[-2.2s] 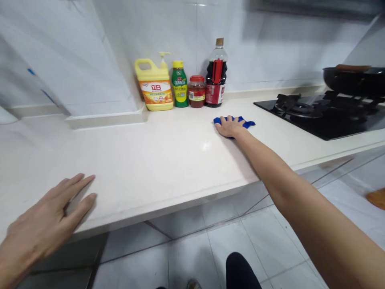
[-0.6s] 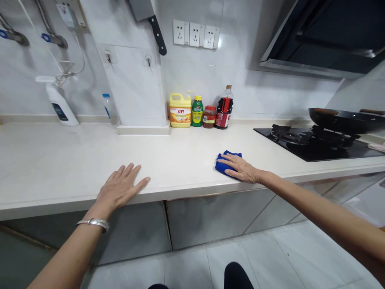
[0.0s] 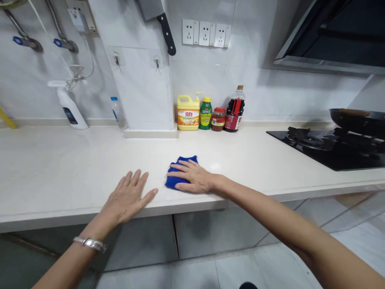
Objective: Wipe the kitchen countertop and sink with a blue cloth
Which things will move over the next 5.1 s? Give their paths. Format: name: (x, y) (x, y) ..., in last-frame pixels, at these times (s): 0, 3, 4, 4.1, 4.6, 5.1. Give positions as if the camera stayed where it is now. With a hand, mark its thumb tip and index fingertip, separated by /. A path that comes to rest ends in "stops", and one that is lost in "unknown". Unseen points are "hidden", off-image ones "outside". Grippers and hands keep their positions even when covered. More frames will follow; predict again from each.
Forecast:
blue cloth: (182, 173) (221, 173) (173, 180) (179, 179) (211, 168) (203, 173)
left hand: (154, 191)/(144, 175) (152, 185)/(145, 172) (141, 184)/(142, 170) (142, 182)/(138, 168) (142, 187)/(140, 166) (144, 187)/(145, 176)
right hand: (175, 188)/(167, 176) (212, 187)/(207, 171) (160, 196)/(156, 180) (168, 196)/(163, 180) (200, 177)/(197, 166) (200, 189)/(193, 170)

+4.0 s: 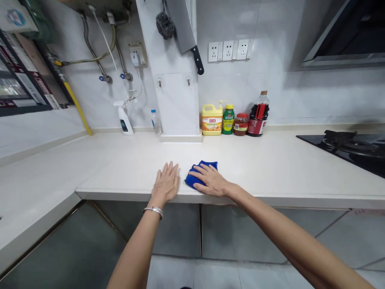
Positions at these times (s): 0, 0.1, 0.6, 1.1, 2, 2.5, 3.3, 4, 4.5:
blue cloth: (201, 175) (206, 175) (235, 168) (227, 171) (234, 175) (232, 175) (230, 173) (236, 176) (284, 173)
right hand: (193, 186)/(188, 174) (199, 186)/(194, 174) (225, 175)/(222, 165) (225, 183)/(219, 168) (270, 161)/(259, 159) (231, 159)/(230, 159) (221, 159)/(225, 151) (222, 178)/(219, 167) (269, 171)/(263, 162)

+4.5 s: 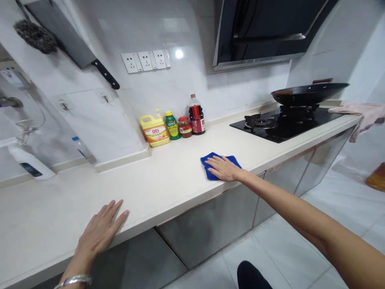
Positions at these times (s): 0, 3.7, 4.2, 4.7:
blue cloth: (220, 166) hidden hidden (186, 177)

